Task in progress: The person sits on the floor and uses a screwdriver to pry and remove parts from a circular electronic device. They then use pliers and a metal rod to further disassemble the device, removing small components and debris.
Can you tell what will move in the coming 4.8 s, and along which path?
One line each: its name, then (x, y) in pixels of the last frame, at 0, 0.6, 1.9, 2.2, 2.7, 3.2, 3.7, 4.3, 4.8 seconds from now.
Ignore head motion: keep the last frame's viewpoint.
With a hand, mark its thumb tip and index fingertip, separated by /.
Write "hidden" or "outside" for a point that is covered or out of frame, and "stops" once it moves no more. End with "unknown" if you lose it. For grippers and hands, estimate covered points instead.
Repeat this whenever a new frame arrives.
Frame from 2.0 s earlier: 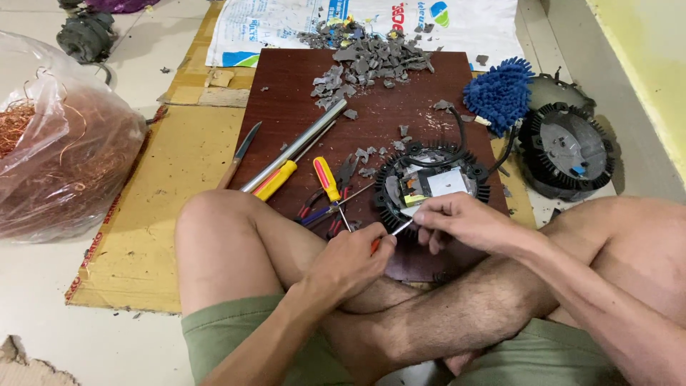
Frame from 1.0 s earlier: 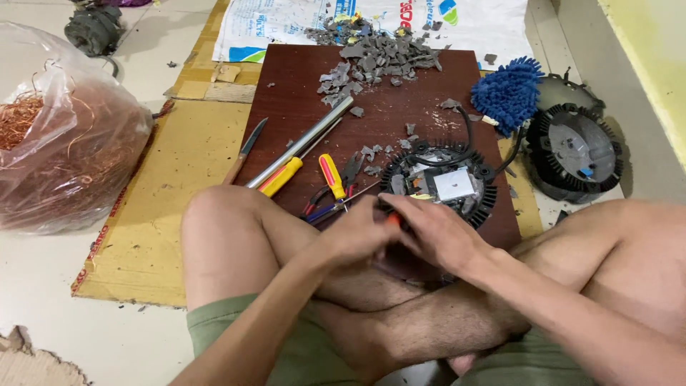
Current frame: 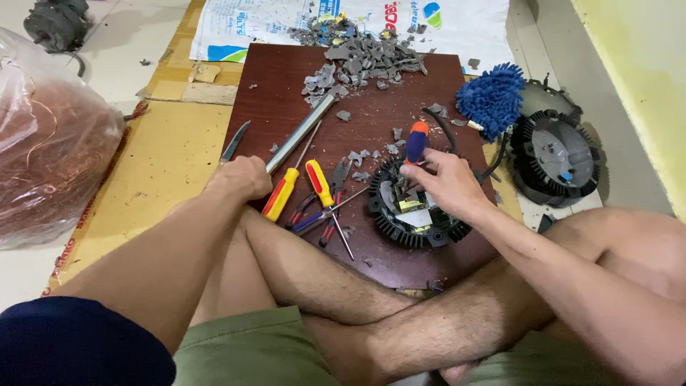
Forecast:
orange and blue screwdriver: (414, 152) (406, 157) (409, 167) (409, 169) (413, 174) (414, 167) (444, 171) (448, 164) (449, 163)
shiny metal rod: (287, 148) (297, 106) (399, 111) (408, 139) (401, 175) (320, 202) (330, 208) stops
left hand: (268, 178)/(251, 175) (289, 137)/(291, 148) (387, 173)/(367, 197) (397, 189)/(376, 205) (389, 219)/(367, 236) (330, 197)/(329, 221) (350, 200)/(340, 231) (350, 204)/(338, 232) (345, 204)/(336, 231)
right hand: (400, 166)/(410, 166) (398, 174)/(406, 166) (401, 184)/(411, 168) (396, 185)/(409, 169) (399, 185)/(408, 167) (395, 152)/(435, 145) (444, 148)/(453, 152) (442, 146)/(470, 154) (444, 156)/(471, 142)

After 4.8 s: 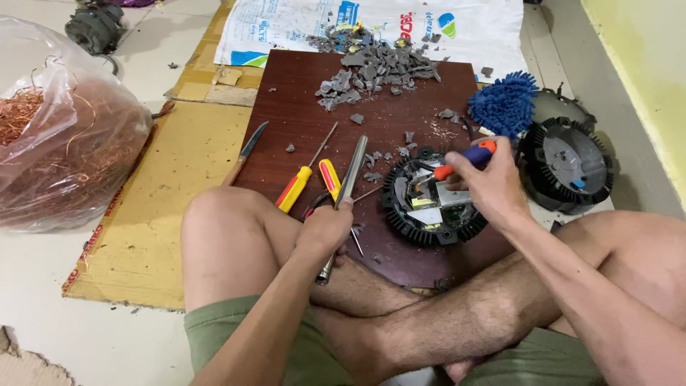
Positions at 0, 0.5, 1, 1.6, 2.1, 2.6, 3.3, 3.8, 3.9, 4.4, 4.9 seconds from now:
orange and blue screwdriver: (457, 164) (446, 164) (437, 165) (433, 171) (429, 176) (432, 177) (437, 181) (436, 177) (442, 173) (443, 174) (440, 181)
shiny metal rod: (343, 205) (345, 205) (346, 205) (423, 164) (421, 162) (431, 147) (432, 165) (437, 132) (458, 102) (427, 175) (401, 161)
left hand: (355, 199)/(345, 226) (358, 201)/(345, 225) (351, 201)/(338, 220) (409, 228)/(381, 241) (405, 211)/(382, 231) (418, 210)/(393, 225) (416, 212)/(392, 229) (425, 182)/(397, 202) (434, 185)/(409, 205) (420, 214)/(394, 231) (396, 197)/(379, 216)
right hand: (452, 156)/(479, 144) (436, 174)/(445, 170) (423, 181)/(435, 169) (423, 189)/(427, 170) (421, 187)/(430, 180) (425, 194)/(433, 170) (428, 195)/(435, 174) (430, 194)/(439, 169) (428, 192)/(438, 183) (432, 192)/(446, 171) (421, 193)/(441, 182)

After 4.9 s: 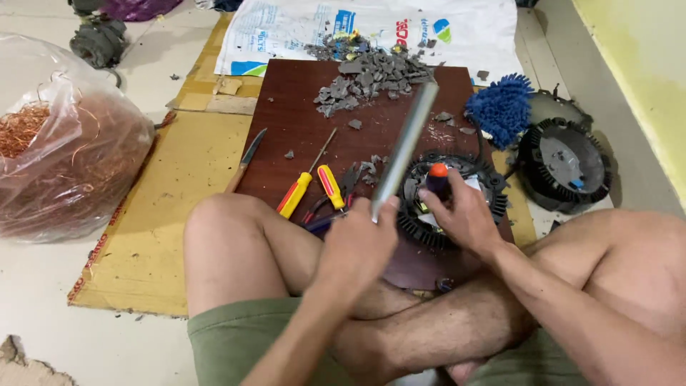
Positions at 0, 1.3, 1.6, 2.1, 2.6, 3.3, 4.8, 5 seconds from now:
orange and blue screwdriver: (437, 186) (463, 204) (478, 199) (446, 177) (442, 166) (444, 176) (445, 193) (445, 192)
shiny metal rod: (398, 166) (335, 210) (336, 210) (337, 211) (337, 213) (432, 166) (424, 201) (440, 166)
left hand: (393, 201)/(377, 221) (346, 206)/(335, 228) (342, 208)/(336, 228) (344, 209)/(337, 231) (345, 210)/(337, 231) (409, 213)/(390, 229) (412, 243)/(388, 259) (423, 233)/(395, 245)
right hand: (419, 197)/(439, 186) (465, 182)/(488, 180) (492, 180)/(512, 175) (458, 172)/(460, 155) (428, 171)/(438, 157) (431, 184)/(443, 162) (436, 200)/(441, 184) (436, 198)/(442, 188)

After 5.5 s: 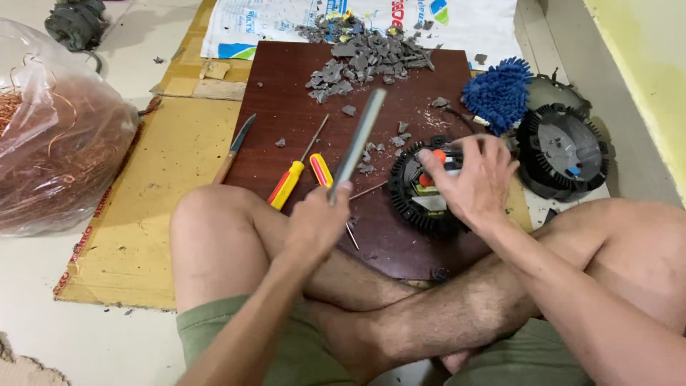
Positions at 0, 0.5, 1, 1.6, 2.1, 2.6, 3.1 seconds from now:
orange and blue screwdriver: (432, 168) (450, 168) (445, 177) (506, 161) (378, 212) (359, 224) (361, 222)
shiny metal rod: (345, 174) (330, 188) (324, 181) (321, 141) (291, 121) stops
left hand: (348, 184)/(338, 203) (338, 183)/(332, 205) (339, 185)/(332, 202) (330, 161)/(325, 158) (389, 207)/(393, 222) (361, 216)/(366, 231) (360, 214)/(365, 228)
right hand: (423, 156)/(454, 151) (457, 151)/(457, 146) (438, 173)/(460, 174) (533, 135)/(531, 168) (413, 196)/(413, 183) (404, 169)/(416, 158) (400, 177)/(413, 167)

